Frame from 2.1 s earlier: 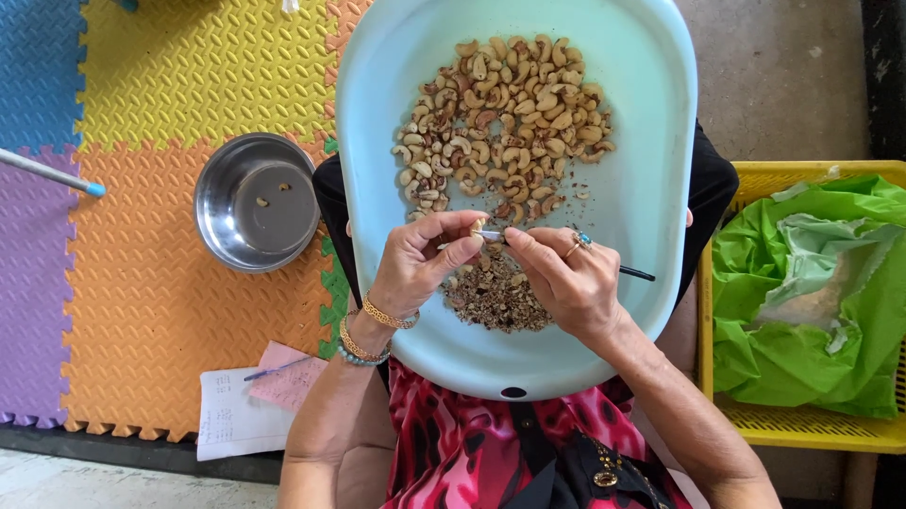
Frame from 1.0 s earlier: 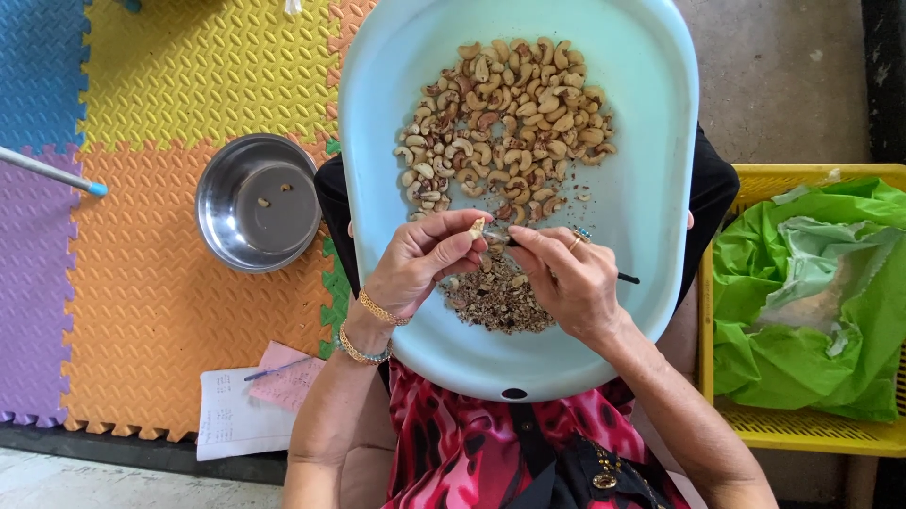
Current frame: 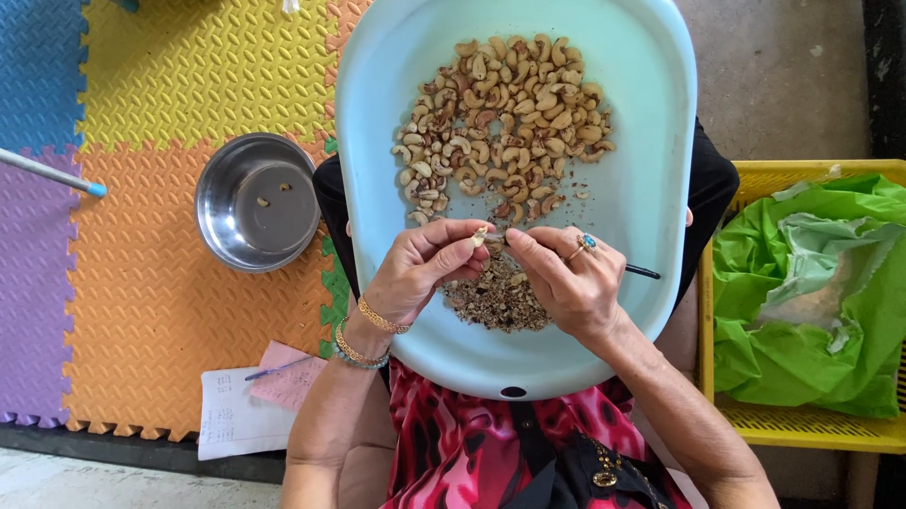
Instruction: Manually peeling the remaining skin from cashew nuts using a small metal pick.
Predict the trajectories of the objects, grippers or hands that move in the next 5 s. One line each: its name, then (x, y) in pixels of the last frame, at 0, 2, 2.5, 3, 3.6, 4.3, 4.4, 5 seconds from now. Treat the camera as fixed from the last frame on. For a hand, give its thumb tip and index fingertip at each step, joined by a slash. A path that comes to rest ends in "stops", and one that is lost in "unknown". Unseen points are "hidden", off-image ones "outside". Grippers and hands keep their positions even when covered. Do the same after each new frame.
small metal pick with black handle: (569, 254) hidden hidden (542, 220) (551, 231) (551, 246) (550, 254) (566, 259)
cashew nut: (478, 236) (300, 178) stops
left hand: (467, 243)/(483, 227) (456, 180)/(468, 177) (479, 205)/(485, 194) (498, 242)/(507, 219) (486, 237)/(497, 214) (493, 257)/(497, 218) (495, 257)/(499, 220) (499, 259)/(505, 222)

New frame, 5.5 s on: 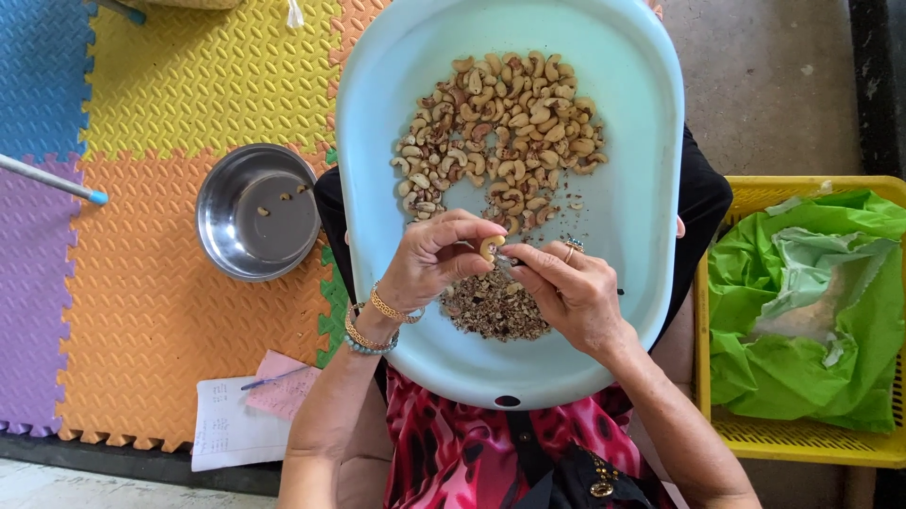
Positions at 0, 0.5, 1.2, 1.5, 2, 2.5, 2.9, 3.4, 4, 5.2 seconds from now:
small metal pick with black handle: (556, 271) (562, 267) (561, 267) (560, 268) (559, 267) (561, 266) (546, 254) (547, 247) (548, 274) (550, 265)
left hand: (493, 264)/(499, 230) (493, 263)/(497, 229) (497, 253)/(501, 221) (492, 251)/(499, 223) (494, 255)/(498, 224) (495, 252)/(494, 219) (487, 248)/(498, 224) (491, 259)/(503, 232) (476, 245)/(488, 218) (473, 238)/(492, 221)
right hand: (518, 265)/(508, 251) (524, 254)/(513, 237) (528, 250)/(518, 239) (525, 251)/(517, 242) (524, 252)/(512, 239) (521, 250)/(511, 235) (525, 244)/(519, 227) (510, 241)/(516, 231) (514, 260)/(501, 247) (526, 246)/(515, 233)

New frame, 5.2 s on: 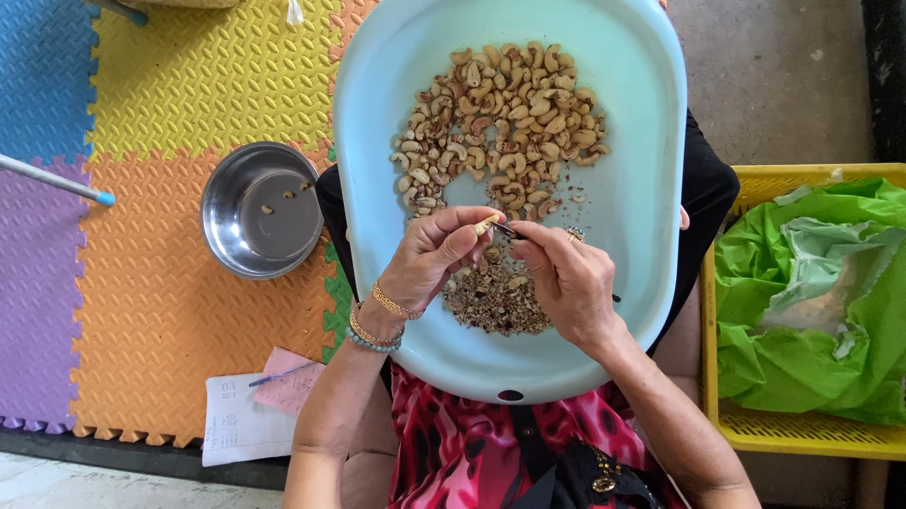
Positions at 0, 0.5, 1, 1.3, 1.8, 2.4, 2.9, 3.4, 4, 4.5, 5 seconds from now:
small metal pick with black handle: (549, 259) (531, 258) (544, 239) (541, 234) (544, 238) (557, 271) stops
cashew nut: (486, 223) (486, 224) (507, 234) (506, 242) (500, 237) (493, 231) stops
left hand: (471, 232)/(492, 216) (472, 232)/(493, 211) (491, 242)/(498, 228) (493, 251)/(499, 227) (492, 252)/(498, 223) (485, 248)/(487, 219) (487, 249)/(491, 222) (472, 241)/(484, 225) (471, 240)/(481, 219) (479, 249)/(485, 223) (479, 247)/(486, 222)
right hand: (524, 240)/(513, 227) (522, 249)/(504, 243) (517, 233)/(515, 227) (520, 235)/(514, 230) (521, 244)/(516, 230) (519, 256)/(510, 237) (521, 251)/(510, 234) (523, 246)/(505, 231) (514, 254)/(502, 235) (514, 248)/(503, 230) (524, 246)/(509, 231)

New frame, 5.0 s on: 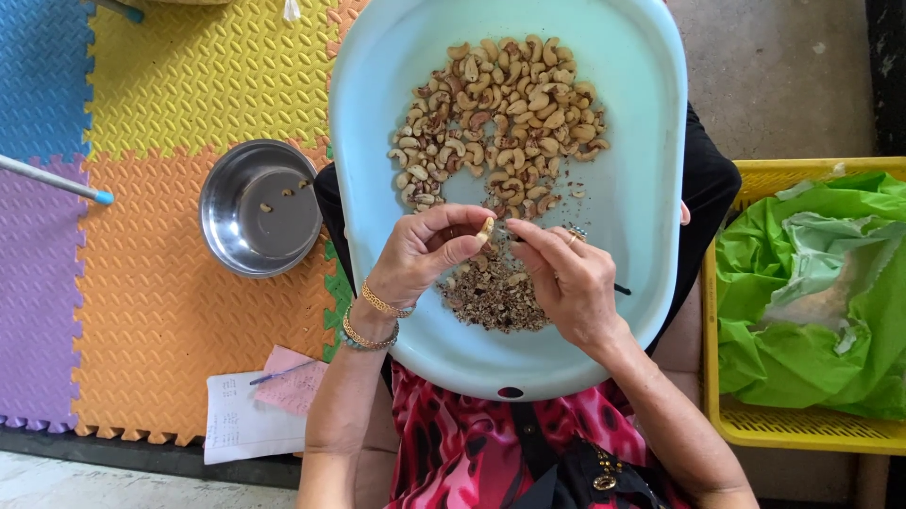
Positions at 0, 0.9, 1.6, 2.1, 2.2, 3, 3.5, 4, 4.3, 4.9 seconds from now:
small metal pick with black handle: (562, 263) (557, 263) (566, 231) (566, 226) (566, 228) (573, 224) (576, 220) (577, 216) (578, 215) (565, 227)
cashew nut: (486, 229) (488, 232) (255, 200) (258, 208) (258, 210) (266, 235) stops
cashew nut: hidden hidden hidden hidden hidden hidden hidden hidden (531, 165) (527, 234)
left hand: (478, 242)/(484, 217) (482, 253)/(484, 221) (259, 203)/(241, 197) (300, 230)/(286, 216) (281, 194)/(265, 179) (509, 161)/(515, 152) (509, 158)/(514, 150) (513, 163)/(529, 154) (520, 165)/(533, 152) (522, 223)/(531, 208)
right hand: (523, 241)/(508, 226) (517, 245)/(507, 228) (565, 228)/(556, 213) (568, 228)/(557, 213) (569, 228)/(558, 213) (573, 225)/(562, 209) (576, 221)/(565, 206) (580, 218)/(566, 203) (582, 216)/(568, 202) (542, 228)/(543, 228)

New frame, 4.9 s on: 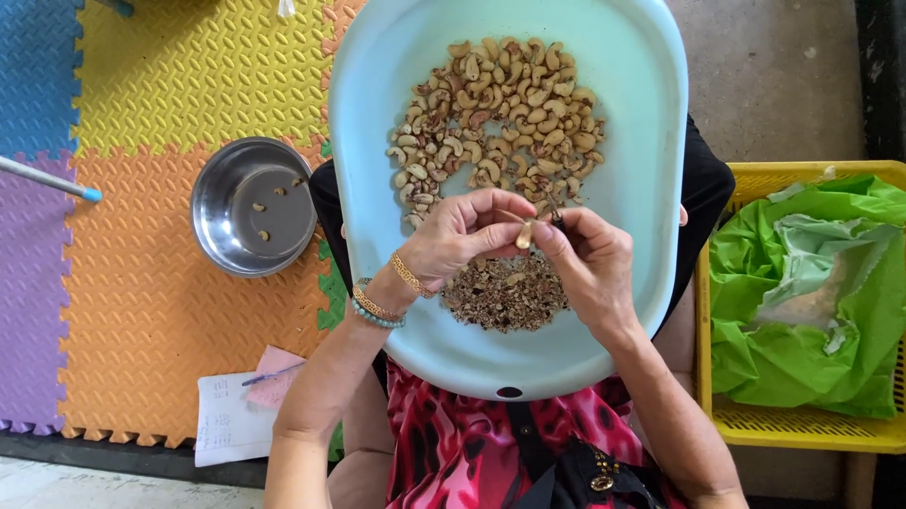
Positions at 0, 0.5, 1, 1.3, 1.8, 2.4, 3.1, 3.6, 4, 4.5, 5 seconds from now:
small metal pick with black handle: (561, 229) (566, 228) (553, 234) (550, 232) (546, 241) (558, 225) (579, 233) (553, 237) (552, 241) (553, 244) (551, 254)
cashew nut: (524, 236) (525, 229) (517, 227) (512, 235) (510, 230) (515, 236) (510, 236) (506, 236) (509, 242) stops
left hand: (518, 225)/(528, 210) (512, 227)/(523, 209) (515, 244)/(523, 211) (514, 245)/(527, 216) (507, 242)/(520, 210) (509, 244)/(514, 220) (541, 277)/(538, 281) (498, 249)/(509, 225) (502, 259)/(511, 228) (508, 256)/(509, 230) (506, 264)/(506, 235)
right hand: (538, 230)/(539, 230) (538, 232)/(539, 224) (528, 235)/(531, 228) (526, 239)/(524, 232) (514, 234)/(518, 224) (526, 229)/(525, 223) (552, 219)/(548, 213) (523, 244)/(526, 230) (520, 247)/(521, 234) (519, 248)/(520, 236) (514, 252)/(521, 233)

